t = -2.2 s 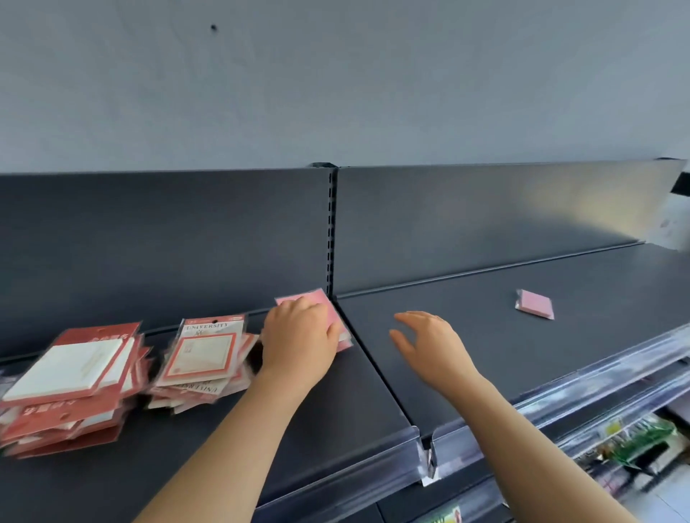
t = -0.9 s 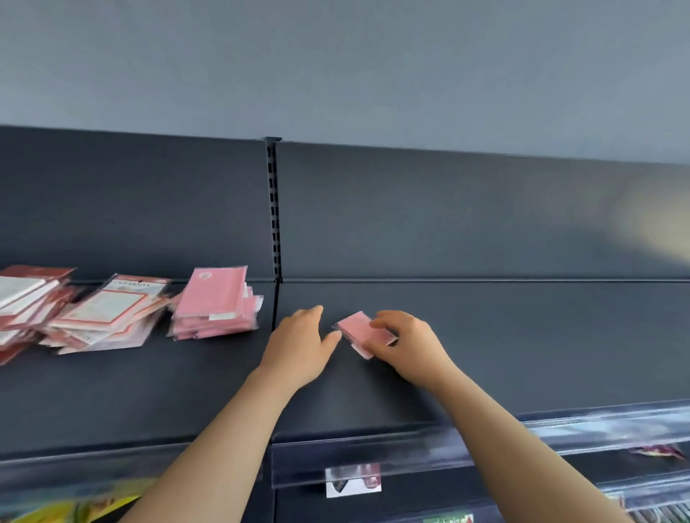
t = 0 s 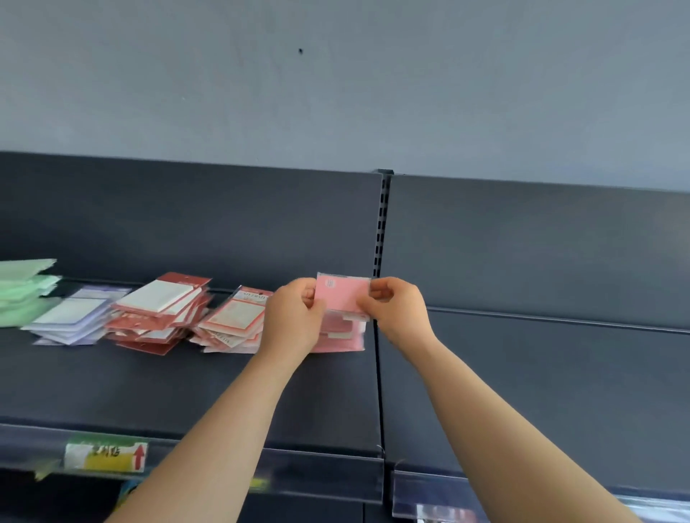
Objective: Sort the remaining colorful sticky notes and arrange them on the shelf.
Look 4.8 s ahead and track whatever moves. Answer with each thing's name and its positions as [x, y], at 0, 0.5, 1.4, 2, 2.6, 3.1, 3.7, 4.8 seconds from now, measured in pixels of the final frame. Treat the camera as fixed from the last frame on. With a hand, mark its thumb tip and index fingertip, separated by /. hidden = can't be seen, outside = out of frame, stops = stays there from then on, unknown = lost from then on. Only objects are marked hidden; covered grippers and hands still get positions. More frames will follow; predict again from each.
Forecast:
small pink sticky note pack: [343, 293] [320, 300] [303, 299] hidden hidden hidden hidden hidden
left hand: [316, 298]/[325, 285] [309, 306]/[310, 307] [133, 327]/[139, 315] outside outside outside outside outside
right hand: [363, 300]/[364, 289] [346, 307]/[343, 307] [191, 328]/[195, 315] outside outside outside outside outside

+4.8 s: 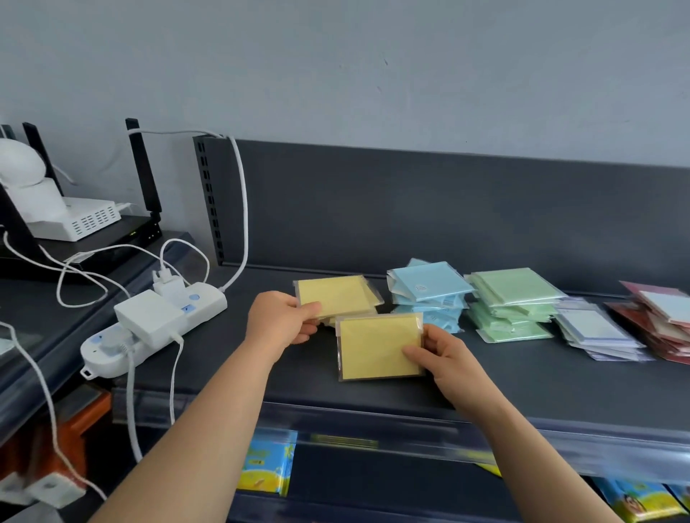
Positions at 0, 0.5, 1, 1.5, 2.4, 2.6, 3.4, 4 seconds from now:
bunch of large yellow sticky note packs: [378, 346] [369, 349] [381, 346] [377, 343] [367, 348] [361, 343] [342, 262] [340, 260]
left hand: [319, 304]/[313, 309] [323, 351]/[334, 344] [323, 303]/[324, 308] [321, 355]/[336, 351] [346, 356]/[339, 327] [339, 346]/[338, 315] [324, 265]/[318, 258] [325, 265]/[320, 258]
right hand: [406, 347]/[396, 332] [396, 342]/[396, 329] [407, 344]/[402, 328] [404, 335]/[397, 326] [392, 346]/[389, 313] [386, 338]/[384, 312] [361, 257]/[369, 247] [359, 255]/[370, 239]

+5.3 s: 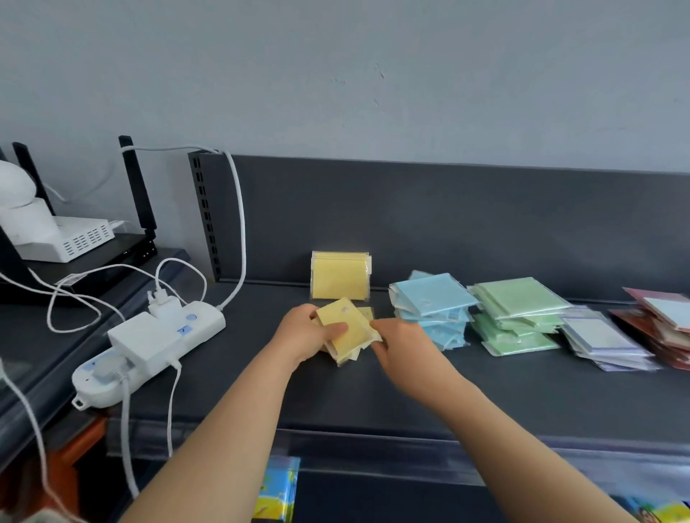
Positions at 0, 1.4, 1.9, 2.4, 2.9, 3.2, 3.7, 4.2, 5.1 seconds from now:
square yellow sticky note pack: [345, 326] [290, 336] [305, 322] [316, 295] [349, 307] [327, 315] [332, 293] [339, 288] [338, 281]
square yellow sticky note pack: hidden [356, 349] [360, 363] [382, 380] [407, 333] [358, 315] [335, 297] [339, 291] [338, 285]
small yellow sticky note pack: hidden [251, 421] [246, 411] [246, 411] [246, 411] [246, 411] [246, 411] [246, 411] [276, 336]
left hand: [346, 324]/[335, 320] [289, 333]/[280, 321] [295, 307]/[287, 305] [296, 283]/[298, 260] [325, 310]/[323, 296] [319, 304]/[328, 293] [314, 287]/[322, 273] [320, 290]/[321, 277] [295, 352]/[269, 331]
right hand: [380, 339]/[380, 349] [354, 355]/[362, 335] [360, 376]/[367, 353] [385, 376]/[397, 352] [435, 332]/[425, 308] [382, 314]/[383, 299] [349, 296]/[357, 274] [357, 306]/[359, 274] [348, 367]/[343, 329]

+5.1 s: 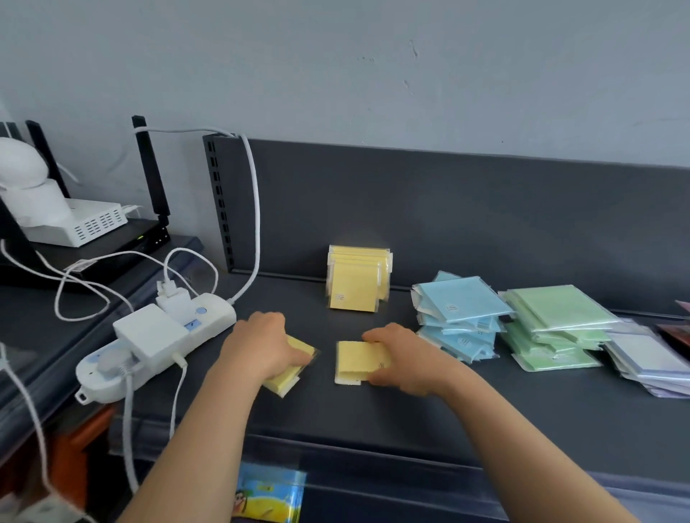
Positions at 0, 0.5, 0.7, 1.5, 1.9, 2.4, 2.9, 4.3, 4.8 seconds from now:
small yellow sticky note pack: [289, 367] [305, 403] [318, 389] [347, 313] [354, 310] [352, 291] [351, 296] stops
small yellow sticky note pack: [359, 360] [356, 358] [350, 363] [351, 313] [352, 316] [352, 298] stops
left hand: [308, 355]/[281, 329] [315, 381]/[318, 333] [336, 367]/[313, 312] [338, 326]/[327, 304] [337, 321]/[329, 309] [337, 300]/[328, 298] [340, 304]/[328, 297] [453, 295]/[410, 288] [474, 299]/[423, 286]
right hand: [365, 375]/[361, 331] [354, 383]/[355, 329] [346, 388]/[343, 324] [358, 316]/[355, 284] [369, 323]/[376, 291] [372, 316]/[375, 306] [371, 305]/[372, 304] [506, 337]/[519, 289] [518, 366]/[517, 310]

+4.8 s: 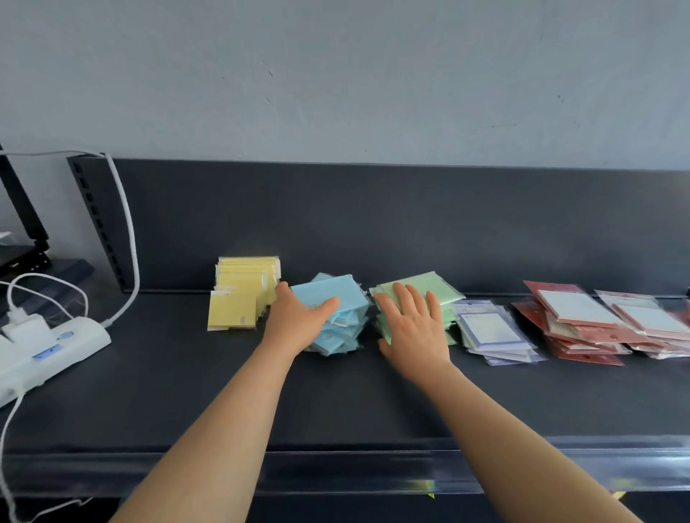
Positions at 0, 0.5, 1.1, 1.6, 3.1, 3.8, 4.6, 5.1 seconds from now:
stack of green sticky note packs: [418, 305] [437, 298] stops
bunch of large blue sticky note packs: [329, 295] [328, 295] [266, 274] [270, 287] [242, 340] [264, 344] [258, 348] [257, 354]
small blue sticky note pack: hidden hidden [319, 298] [319, 291] [330, 303] [379, 358] [384, 377] [384, 377]
left hand: [334, 297]/[296, 289] [333, 298]/[294, 288] [259, 278]/[243, 270] [253, 294]/[249, 283] [215, 341]/[212, 327] [236, 337]/[237, 325] [225, 336]/[228, 328] [229, 339]/[225, 332]
right hand: [386, 354]/[384, 303] [402, 334]/[403, 289] [349, 294]/[355, 275] [338, 293]/[355, 259] [363, 311]/[352, 296] [426, 368]/[407, 345] [358, 312]/[360, 316] [350, 330]/[352, 317]

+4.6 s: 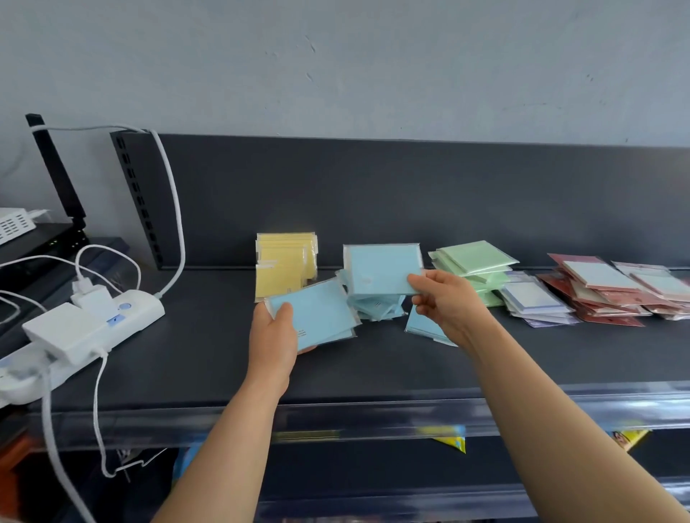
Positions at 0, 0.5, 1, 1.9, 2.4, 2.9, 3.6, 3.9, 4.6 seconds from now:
bunch of large blue sticky note packs: [313, 315] [312, 321] [302, 323] [315, 322] [313, 320] [314, 327] [322, 329] [331, 307] [366, 249]
small blue sticky note pack: hidden [368, 281] [392, 282] [411, 293] [422, 300] stops
left hand: [286, 302]/[287, 295] [292, 304]/[285, 299] [277, 305]/[274, 303] [291, 304]/[290, 306] [321, 310]/[296, 300] [299, 325]/[288, 298] [309, 340]/[290, 303] [309, 310]/[304, 297] [347, 253]/[341, 246]
right hand: [407, 279]/[411, 283] [399, 296]/[398, 285] [402, 295]/[404, 290] [397, 299]/[397, 295] [345, 339]/[341, 325] [337, 315]/[355, 280] [345, 330]/[346, 295] [357, 308]/[355, 278] [385, 250]/[392, 230]

